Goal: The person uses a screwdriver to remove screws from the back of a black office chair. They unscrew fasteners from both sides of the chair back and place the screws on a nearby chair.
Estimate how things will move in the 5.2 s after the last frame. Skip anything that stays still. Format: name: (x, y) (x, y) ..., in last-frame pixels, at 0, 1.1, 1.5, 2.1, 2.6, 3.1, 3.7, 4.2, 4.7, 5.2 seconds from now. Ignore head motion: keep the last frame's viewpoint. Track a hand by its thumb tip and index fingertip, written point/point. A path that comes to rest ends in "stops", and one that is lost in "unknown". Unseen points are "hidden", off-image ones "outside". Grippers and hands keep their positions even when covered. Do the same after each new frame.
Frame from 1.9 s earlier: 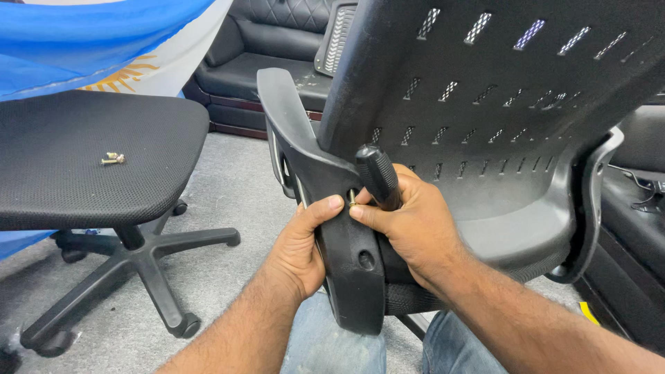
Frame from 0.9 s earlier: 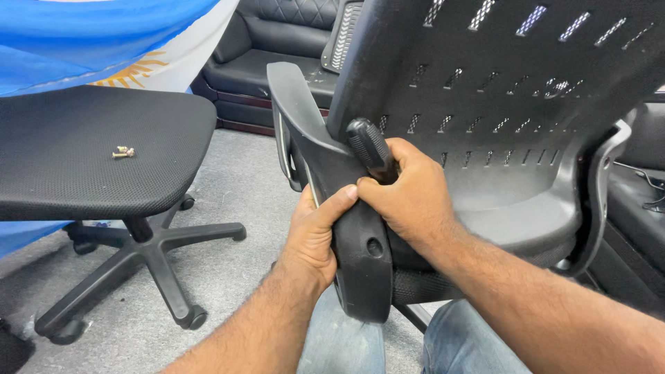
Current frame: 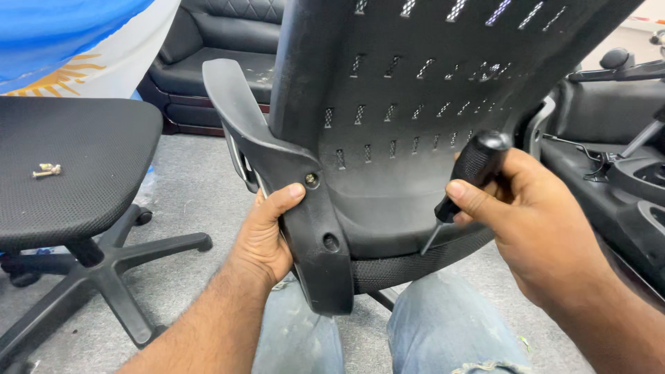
black-handled screwdriver: (468, 182) (457, 233) (427, 242) (429, 245) (423, 251) (421, 247) (414, 242) (419, 242) (412, 245) (409, 242)
left hand: (304, 188)/(309, 165) (312, 185)/(315, 175) (309, 187)/(315, 175) (310, 186)/(314, 175) (311, 187)/(314, 174) (311, 187)/(314, 175) (309, 188)/(312, 172) (309, 188)/(313, 175) (309, 188)/(313, 173) (308, 175)/(305, 152)
right hand: (456, 187)/(466, 167) (475, 275)/(499, 236) (436, 284)/(445, 232) (440, 283)/(448, 238) (433, 290)/(443, 250) (422, 282)/(450, 234) (460, 253)/(460, 246) (443, 285)/(471, 242) (445, 255)/(439, 282) (412, 293)/(410, 230)

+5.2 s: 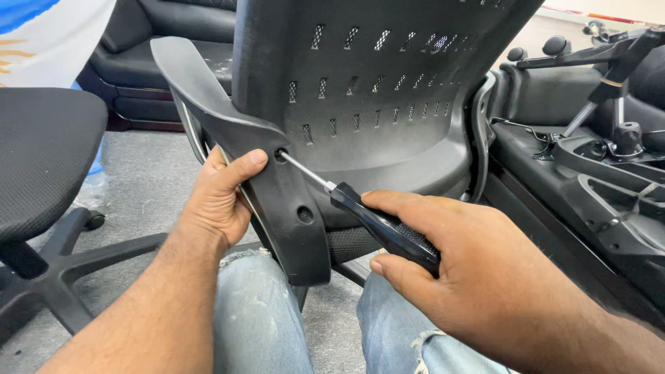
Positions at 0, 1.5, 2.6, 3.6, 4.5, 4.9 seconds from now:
left hand: (266, 156)/(263, 133) (259, 160)/(261, 136) (259, 160)/(260, 134) (260, 159)/(261, 141) (260, 158)/(262, 144) (260, 160)/(261, 148)
right hand: (377, 267)/(374, 206) (372, 260)/(387, 239) (411, 247)/(403, 254) (385, 216)/(372, 228) (385, 249)/(390, 236) (380, 254)/(382, 230)

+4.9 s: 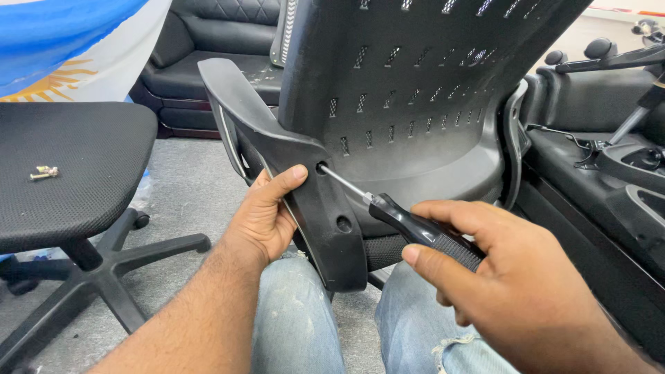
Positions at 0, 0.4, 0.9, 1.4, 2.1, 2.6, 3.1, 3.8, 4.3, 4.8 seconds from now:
right hand: (418, 261)/(418, 238) (435, 241)/(426, 231) (421, 244)/(425, 233) (399, 262)/(406, 219) (448, 203)/(418, 233) (409, 263)/(404, 222) (413, 265)/(412, 208) (434, 229)/(404, 236) (405, 255)/(405, 220) (420, 241)/(411, 226)

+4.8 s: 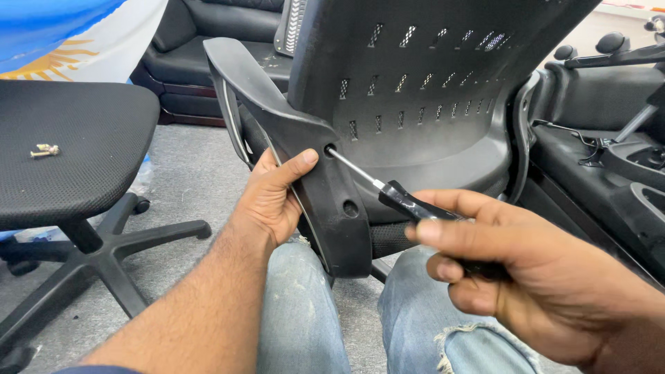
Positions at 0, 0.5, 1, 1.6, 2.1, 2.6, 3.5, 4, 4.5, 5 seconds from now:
black-handled screwdriver: (414, 209) (399, 218) (412, 214) (415, 207) (406, 224) (409, 214) (406, 216) (408, 216) (398, 220) (403, 216)
left hand: (314, 154)/(312, 136) (312, 144)/(308, 130) (313, 146)/(309, 132) (308, 144)/(309, 140) stops
right hand: (430, 228)/(420, 214) (399, 253)/(392, 200) (424, 253)/(423, 203) (433, 203)/(410, 209) (418, 275)/(410, 208) (431, 220)/(409, 239) (401, 234)/(388, 213) (411, 260)/(412, 205) (396, 251)/(399, 219) (419, 237)/(421, 187)

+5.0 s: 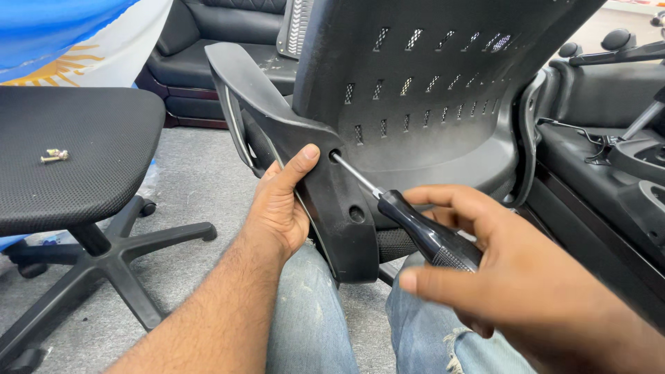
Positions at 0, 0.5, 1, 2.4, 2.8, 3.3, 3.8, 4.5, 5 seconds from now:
black-handled screwdriver: (410, 220) (409, 215) (411, 222) (408, 226) (420, 223) (406, 231) (394, 232) (409, 228) (410, 223)
left hand: (313, 150)/(317, 148) (310, 149)/(317, 148) (312, 149)/(319, 149) (313, 151)/(316, 150) (313, 150)/(317, 147) (314, 151)/(316, 152) (312, 148)/(316, 152) (311, 150)/(315, 160) (332, 161)/(321, 150)
right hand: (427, 242)/(428, 192) (430, 230)/(397, 205) (406, 289)/(400, 188) (404, 268)/(411, 212) (459, 214)/(416, 240) (415, 284)/(409, 215) (395, 286)/(394, 211) (415, 268)/(414, 217) (434, 272)/(417, 209)

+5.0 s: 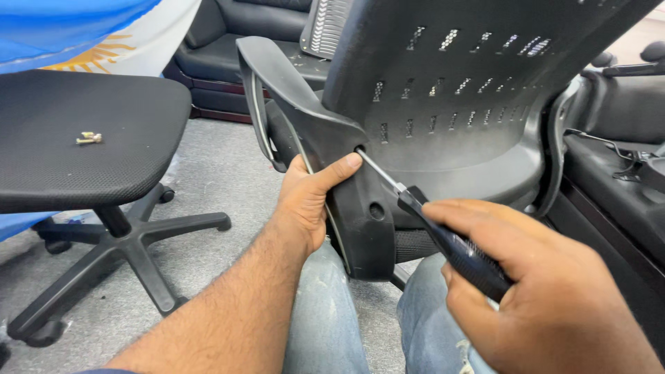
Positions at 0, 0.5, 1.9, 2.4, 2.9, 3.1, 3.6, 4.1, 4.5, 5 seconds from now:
black-handled screwdriver: (434, 223) (427, 223) (436, 221) (418, 229) (426, 226) (429, 227) (436, 218) (428, 219) (432, 225) (440, 225)
left hand: (357, 158)/(344, 147) (357, 157)/(339, 143) (356, 158)/(344, 149) (357, 157)/(346, 152) (355, 157)/(349, 153) (356, 156)/(349, 148) (351, 171)/(346, 186) (372, 184)/(356, 180) (376, 187)/(343, 185) (376, 190)/(346, 187)
right hand: (456, 274)/(442, 209) (424, 280)/(431, 199) (450, 261)/(434, 217) (413, 296)/(420, 202) (434, 283)/(428, 210) (441, 270)/(428, 209) (457, 254)/(453, 213) (434, 276)/(430, 193) (437, 295)/(419, 217) (446, 255)/(447, 227)

